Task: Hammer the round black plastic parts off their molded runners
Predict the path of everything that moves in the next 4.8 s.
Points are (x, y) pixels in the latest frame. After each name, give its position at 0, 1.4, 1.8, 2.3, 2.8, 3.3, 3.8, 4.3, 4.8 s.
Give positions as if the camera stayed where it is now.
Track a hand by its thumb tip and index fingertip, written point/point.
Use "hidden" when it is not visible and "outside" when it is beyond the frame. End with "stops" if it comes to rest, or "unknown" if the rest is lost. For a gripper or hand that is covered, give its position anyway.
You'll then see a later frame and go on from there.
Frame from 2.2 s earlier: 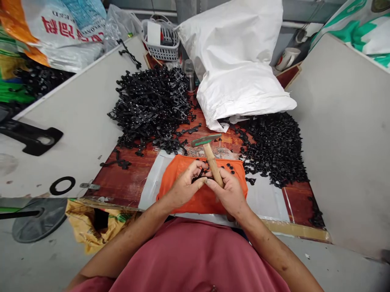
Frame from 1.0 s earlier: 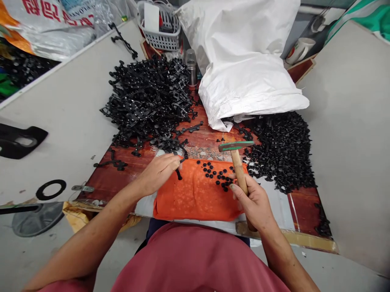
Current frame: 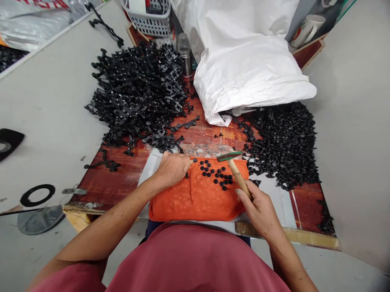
green-headed hammer with wooden handle: (238, 176) (209, 165) (208, 166) (210, 161) (228, 157) (246, 173) (241, 176) (236, 175) (230, 173)
black branched plastic runner: (188, 168) (187, 168) (188, 169) (189, 168) (187, 158) (193, 161) (198, 161) stops
left hand: (191, 160)/(187, 168) (190, 161)/(186, 169) (190, 162)/(186, 170) (190, 163)/(185, 170) (185, 158)/(190, 151) (193, 163)/(190, 166) stops
right hand: (238, 189)/(233, 183) (223, 177)/(215, 158) (223, 179)/(214, 160) (223, 178)/(214, 158) (229, 173)/(226, 172) (244, 189)/(240, 185) (242, 191)/(238, 189) (239, 190)/(235, 188) (238, 187)/(230, 173)

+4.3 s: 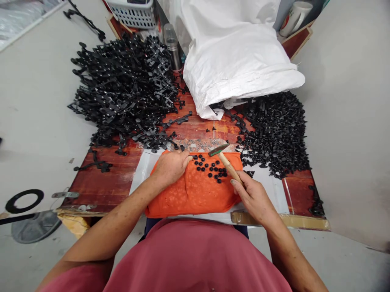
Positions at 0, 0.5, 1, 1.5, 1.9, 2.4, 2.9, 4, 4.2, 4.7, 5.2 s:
green-headed hammer with wooden handle: (229, 167) (223, 166) (220, 162) (208, 165) (210, 161) (229, 151) (228, 164) (211, 169) (220, 165) (208, 166) (245, 127)
black branched plastic runner: (192, 157) (192, 157) (192, 157) (191, 158) (179, 166) (175, 155) (188, 171) (193, 172) (193, 172) (192, 172) hidden
left hand: (191, 157)/(186, 160) (190, 156)/(186, 161) (190, 158)/(185, 160) (190, 158)/(186, 160) (175, 165)/(185, 166) (176, 159)/(178, 146) (186, 160)/(188, 163) (189, 161)/(189, 162) (189, 162)/(188, 162) (189, 162)/(190, 165) (147, 122)/(128, 91)
right hand: (233, 181)/(229, 180) (231, 179)/(224, 165) (229, 177)/(223, 159) (224, 178)/(214, 161) (221, 174)/(211, 157) (233, 167)/(226, 163) (233, 179)/(227, 181) (225, 184)/(218, 166) (226, 182)/(219, 163) (222, 181)/(215, 164) (249, 139)/(247, 137)

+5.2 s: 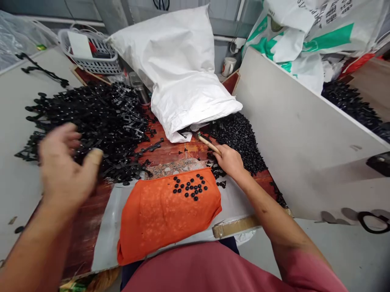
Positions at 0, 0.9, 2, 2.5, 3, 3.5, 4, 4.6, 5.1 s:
green-headed hammer with wooden handle: (209, 144) (187, 212) (212, 193) (207, 194) (191, 191) (187, 192) (188, 194) (190, 189) (204, 188)
black branched plastic runner: hidden (186, 180) (161, 192) (163, 191) (164, 191) (165, 191) (164, 190) (165, 191) (164, 199)
left hand: (113, 158)/(92, 133) (178, 176)/(188, 169) (167, 191)/(165, 196) (168, 190)/(167, 195) (168, 192)/(168, 196) (168, 193)/(167, 197) (168, 193)/(166, 197) (169, 193)/(165, 198) (161, 196)/(161, 188)
right hand: (214, 154)/(213, 152) (201, 209)/(188, 204) (212, 205)/(208, 195) (210, 206)/(205, 195) (205, 205)/(195, 189) (204, 205)/(193, 190) (206, 205)/(193, 189) (203, 205)/(193, 188) (214, 202)/(207, 184)

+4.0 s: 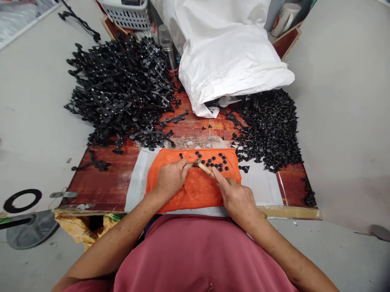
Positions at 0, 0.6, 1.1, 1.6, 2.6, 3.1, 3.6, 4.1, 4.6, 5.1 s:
green-headed hammer with wooden handle: (208, 171) (212, 167) (228, 169) (229, 176) (223, 169) (213, 171) (220, 164) (215, 168) (239, 174) (235, 175)
black branched plastic runner: (185, 163) (186, 164) (186, 171) (187, 173) (194, 175) (193, 176) (196, 175) (197, 171) (193, 170) (195, 167)
left hand: (189, 166)/(186, 170) (189, 166)/(185, 170) (184, 167)/(183, 160) (187, 166)/(184, 174) (196, 168)/(191, 177) (195, 169)/(190, 176) (204, 179)/(194, 159) (195, 164)/(193, 153) (192, 157)/(188, 162) (190, 156)/(188, 160)
right hand: (226, 185)/(215, 168) (224, 185)/(215, 166) (237, 184)/(232, 166) (237, 191)/(232, 174) (235, 187)/(229, 167) (227, 186)/(219, 170) (213, 179)/(214, 182) (205, 186)/(207, 186) (233, 186)/(230, 177) (231, 187)/(228, 181)

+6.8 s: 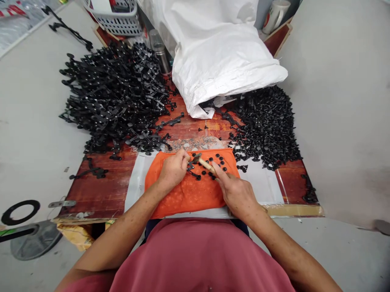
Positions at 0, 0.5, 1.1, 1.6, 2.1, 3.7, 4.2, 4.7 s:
green-headed hammer with wooden handle: (208, 167) (207, 165) (209, 166) (229, 157) hidden hidden (250, 162) (226, 162)
black branched plastic runner: hidden hidden hidden hidden hidden (190, 148) (186, 178) (195, 173)
left hand: (187, 157)/(187, 161) (187, 157)/(187, 161) (187, 157)/(187, 160) (188, 157)/(187, 163) (91, 85)/(70, 54) (196, 144)/(193, 142) (195, 171)/(193, 172) (175, 164)/(193, 164)
right hand: (222, 181)/(214, 164) (220, 178)/(213, 161) (221, 178)/(214, 160) (233, 174)/(229, 154) unknown

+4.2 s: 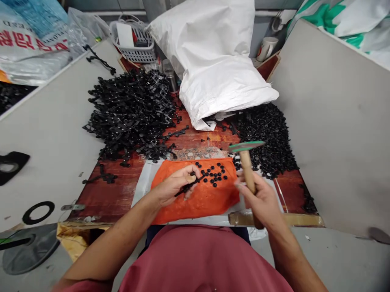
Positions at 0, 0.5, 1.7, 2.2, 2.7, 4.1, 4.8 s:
green-headed hammer with wooden handle: (247, 170) (226, 170) (242, 182) (241, 183) (241, 182) (211, 164) (224, 166)
black branched plastic runner: (190, 183) (198, 179) (187, 169) (188, 171) (189, 170) (189, 172) (191, 164)
left hand: (199, 177)/(197, 178) (181, 171)/(196, 171) (193, 163)/(188, 171) (194, 164)/(188, 172) (194, 164)/(189, 172) (193, 164)/(190, 170) (189, 165)/(190, 167)
right hand: (238, 185)/(237, 176) (214, 183)/(217, 187) (238, 191)/(236, 186) (237, 191)/(235, 185) (237, 191)/(236, 185) (218, 174)/(213, 160) (233, 177)/(227, 162)

